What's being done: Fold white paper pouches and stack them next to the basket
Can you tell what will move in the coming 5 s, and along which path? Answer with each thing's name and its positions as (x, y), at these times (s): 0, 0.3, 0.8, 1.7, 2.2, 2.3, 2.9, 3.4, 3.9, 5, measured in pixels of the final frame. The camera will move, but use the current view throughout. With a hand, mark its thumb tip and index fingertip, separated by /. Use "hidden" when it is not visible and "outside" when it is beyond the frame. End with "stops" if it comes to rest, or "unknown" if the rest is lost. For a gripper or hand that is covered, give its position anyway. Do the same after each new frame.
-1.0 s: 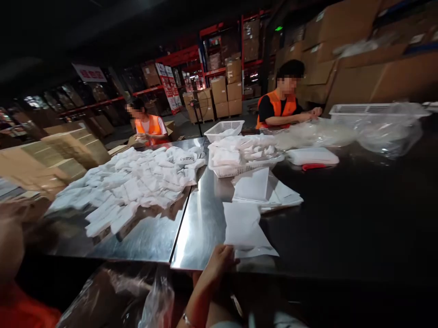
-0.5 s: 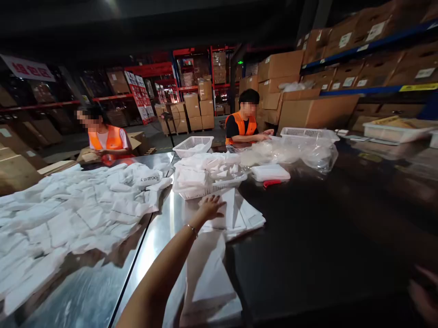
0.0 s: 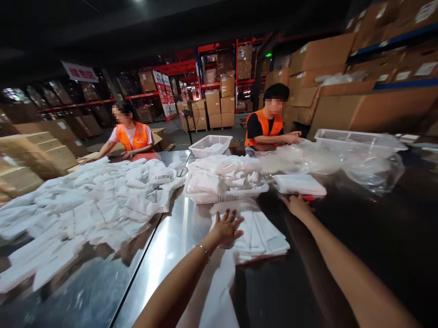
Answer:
white paper pouch with beauty logo: (214, 292) (214, 292) (214, 292) (209, 297) outside outside outside outside outside (241, 313)
red and black utility knife: (307, 198) (311, 215) (254, 214) (209, 215) stops
left hand: (242, 233)/(242, 218) (247, 230)/(243, 216) (224, 225)/(220, 224) (190, 305)/(208, 291) outside (195, 321)/outside outside outside outside outside/(235, 324)
right hand: (286, 201)/(290, 200) (318, 219)/(314, 220) (270, 214)/(267, 209) (230, 312)/(212, 315) (249, 300)/(236, 293) (257, 299)/(238, 282) outside outside outside outside/(252, 320)

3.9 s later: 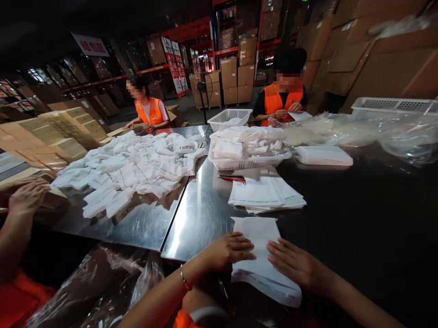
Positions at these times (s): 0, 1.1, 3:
white paper pouch with beauty logo: (261, 258) (263, 243) (255, 236)
left hand: (240, 264)/(255, 259) (248, 259)/(256, 250) (230, 227)/(231, 218)
right hand: (282, 266)/(268, 259) (288, 258)/(271, 249) (277, 230)/(281, 245)

